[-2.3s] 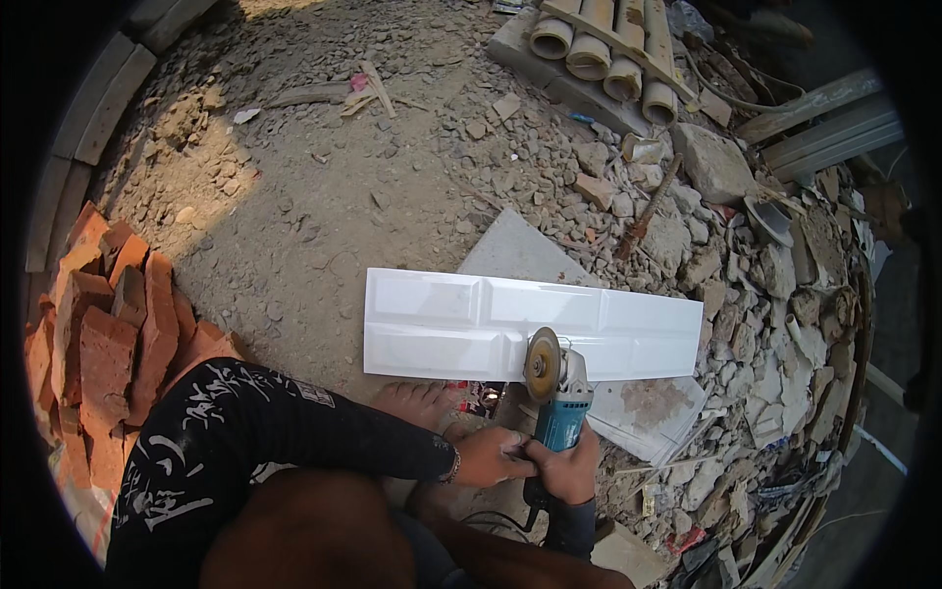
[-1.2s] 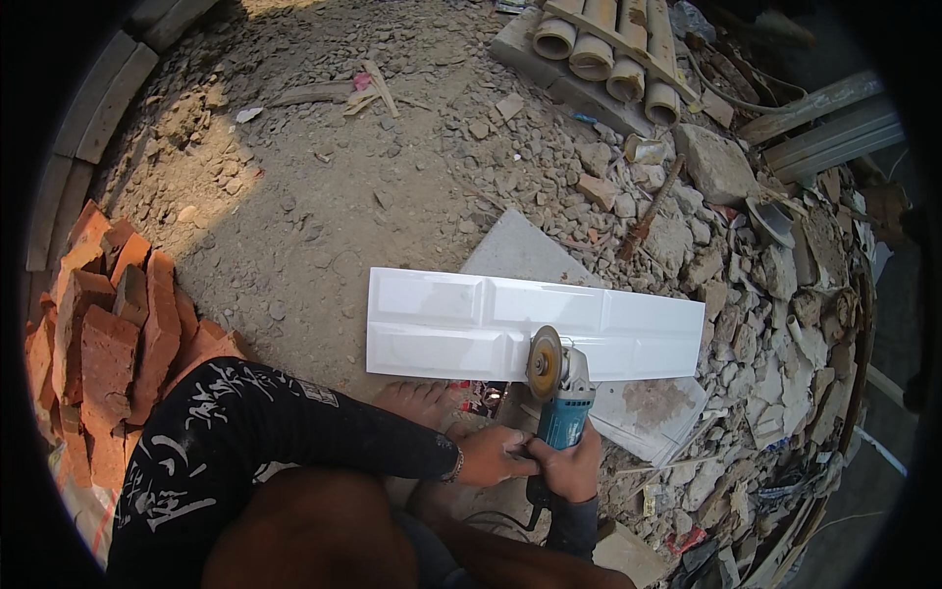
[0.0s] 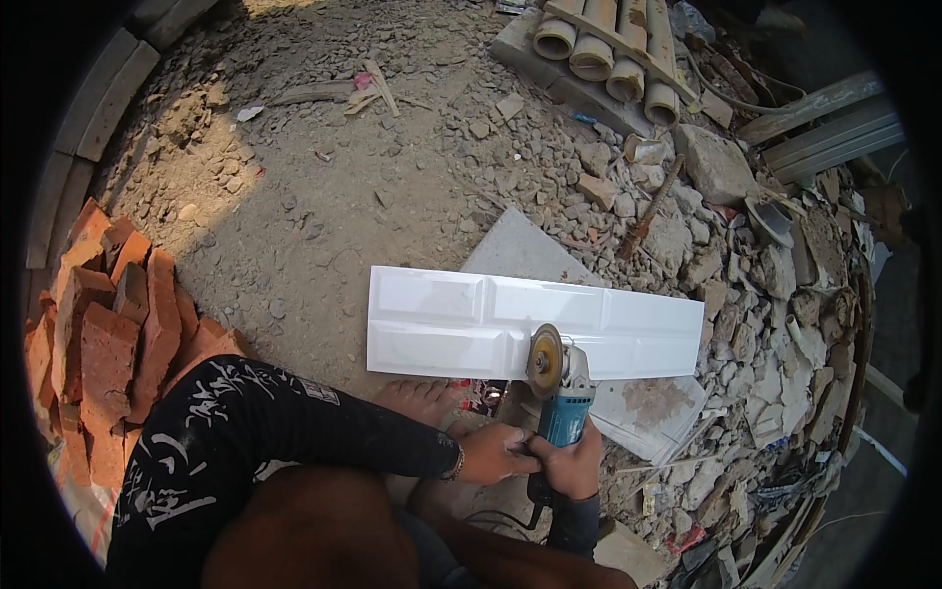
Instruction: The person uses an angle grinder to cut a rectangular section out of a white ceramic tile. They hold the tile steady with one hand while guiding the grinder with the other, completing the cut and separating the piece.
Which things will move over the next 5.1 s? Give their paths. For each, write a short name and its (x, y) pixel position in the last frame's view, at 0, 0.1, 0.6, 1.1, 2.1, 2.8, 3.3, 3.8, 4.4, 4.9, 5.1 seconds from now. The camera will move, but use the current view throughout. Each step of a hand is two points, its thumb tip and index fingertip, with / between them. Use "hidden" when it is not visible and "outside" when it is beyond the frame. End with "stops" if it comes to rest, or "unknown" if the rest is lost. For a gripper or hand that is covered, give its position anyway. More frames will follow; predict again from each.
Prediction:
teal angle grinder: (564, 405) (564, 405) (563, 406) (562, 407) (560, 412) (560, 413) (561, 412) (563, 407) (563, 405) (566, 414) (585, 426)
left hand: (538, 468)/(537, 456) (537, 468)/(535, 457) (537, 468)/(532, 455) (540, 468)/(531, 459) (538, 471)/(525, 465) (539, 471)/(523, 467) (538, 470)/(525, 468) (540, 466)/(527, 464) (540, 466)/(531, 462) (493, 479)/(495, 465) (430, 399)/(436, 401)
right hand: (536, 437)/(552, 420) (536, 437)/(552, 420) (535, 438)/(551, 421) (534, 439)/(551, 421) (532, 444)/(551, 427) (533, 446)/(551, 429) (533, 445)/(551, 427) (535, 439)/(552, 419) (538, 438)/(553, 420) (538, 448)/(555, 430) (552, 458)/(573, 440)

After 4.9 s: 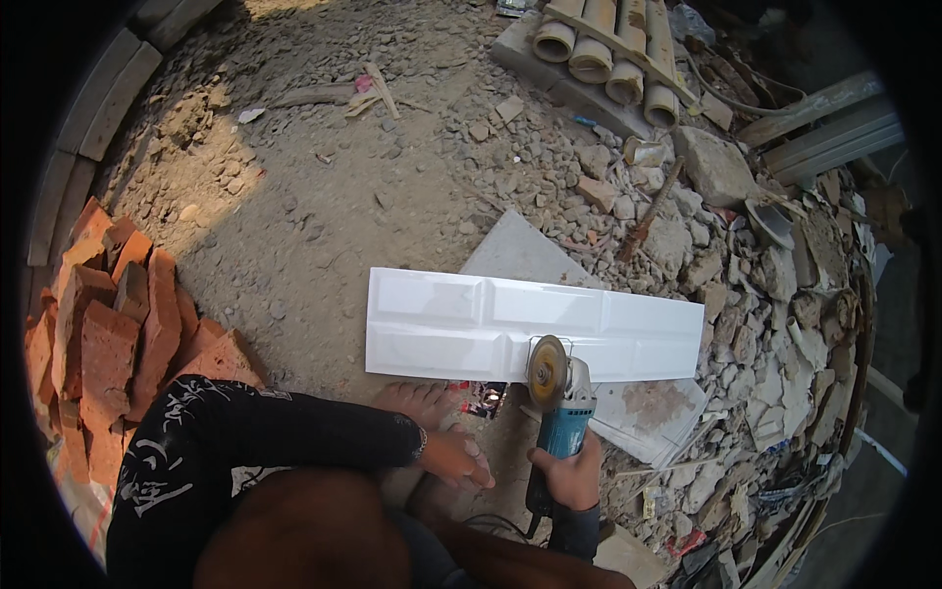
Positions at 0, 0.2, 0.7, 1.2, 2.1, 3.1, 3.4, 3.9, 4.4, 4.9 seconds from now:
teal angle grinder: (565, 417) (585, 428) (598, 445) (563, 431) stops
left hand: (492, 482)/(494, 468) (428, 401)/(435, 403) (389, 312)/(390, 317) (398, 305)/(394, 308) stops
right hand: (537, 450)/(554, 433) (551, 461)/(572, 443) (566, 475)/(590, 456) (533, 468)/(551, 442) stops

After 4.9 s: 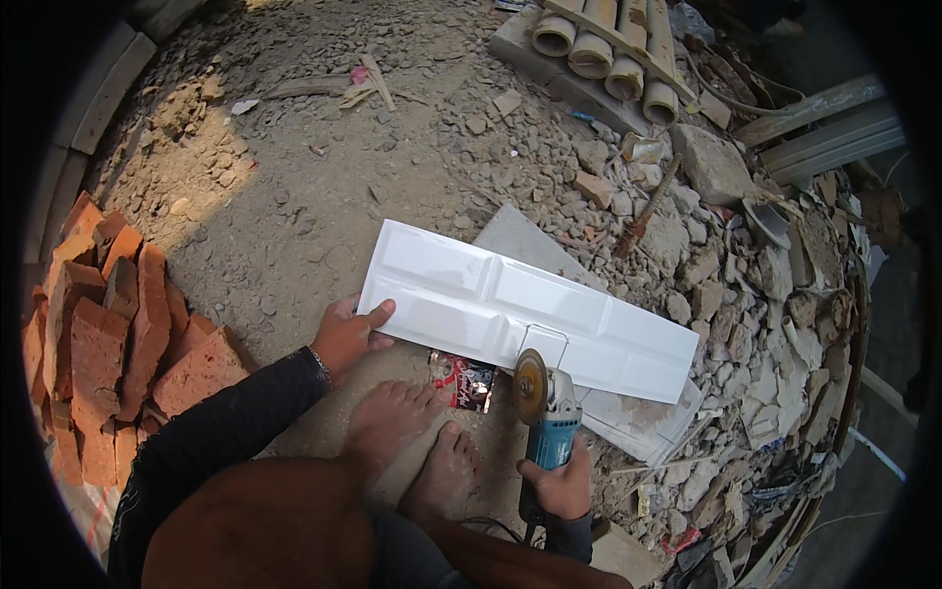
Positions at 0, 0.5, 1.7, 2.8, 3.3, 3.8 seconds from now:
long white ceramic tile: (533, 317) (532, 316) (533, 316) (532, 317) (536, 332) (536, 337)
left hand: (391, 299)/(387, 301) (392, 300)/(387, 302) (391, 301)/(388, 301) (393, 300)/(389, 303) (395, 330)/(392, 330) (395, 338)/(392, 340)

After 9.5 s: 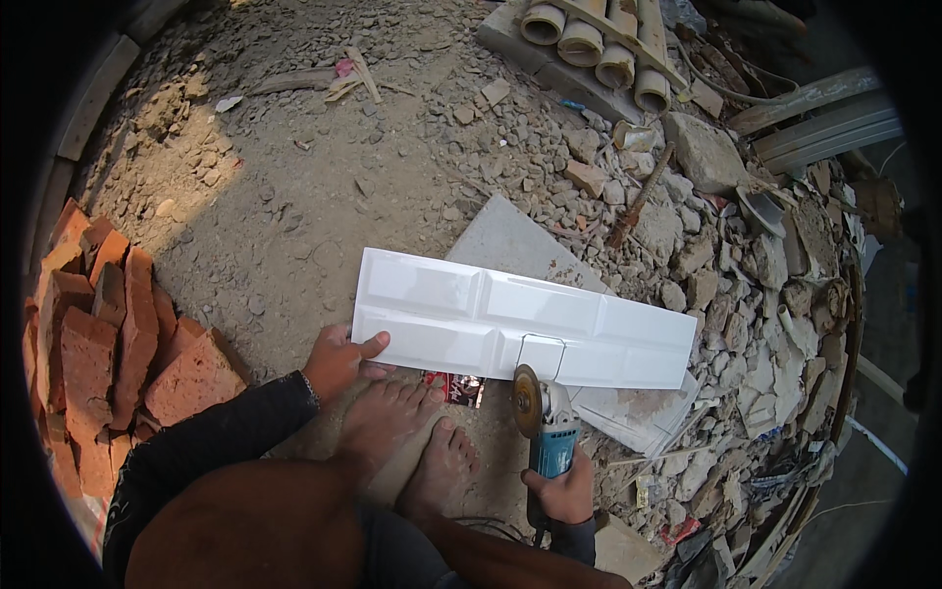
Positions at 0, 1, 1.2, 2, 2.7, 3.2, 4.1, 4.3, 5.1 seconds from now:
teal angle grinder: (552, 439) (551, 435) (562, 437) (554, 412) stops
left hand: (386, 333)/(382, 333) (384, 333)/(382, 334) (388, 369)/(386, 373) (511, 492)/(504, 460) stops
right hand: (528, 473)/(545, 446) (527, 471)/(545, 444) (533, 469)/(551, 447) (521, 446)/(539, 429) stops

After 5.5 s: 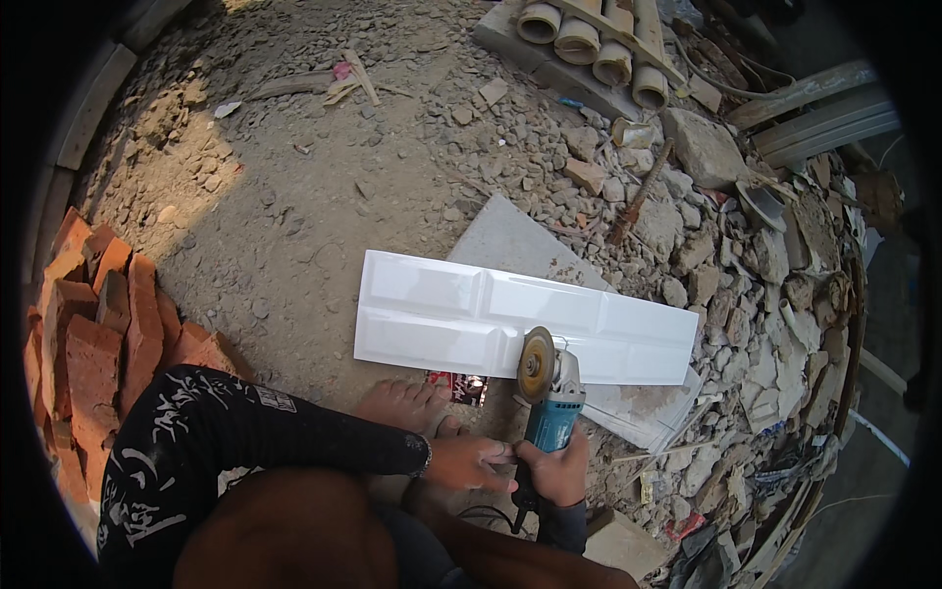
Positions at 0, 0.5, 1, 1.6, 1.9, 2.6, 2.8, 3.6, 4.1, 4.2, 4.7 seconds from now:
teal angle grinder: (552, 408) (551, 408) (552, 409) (554, 412) (560, 429) (556, 437) (556, 434) (551, 428) stops
left hand: (515, 487)/(503, 466) (516, 488)/(505, 465) (516, 489)/(510, 458) (512, 491)/(514, 460) (478, 489)/(487, 472) (382, 334)/(391, 343) (386, 323)/(393, 332) (394, 322)/(402, 336) stops
right hand: (523, 443)/(539, 425) (522, 443)/(538, 424) (523, 443)/(539, 424) (524, 446)/(541, 427) (531, 465)/(550, 440) (531, 470)/(551, 440) (533, 468)/(550, 438) (531, 465)/(546, 434) unknown

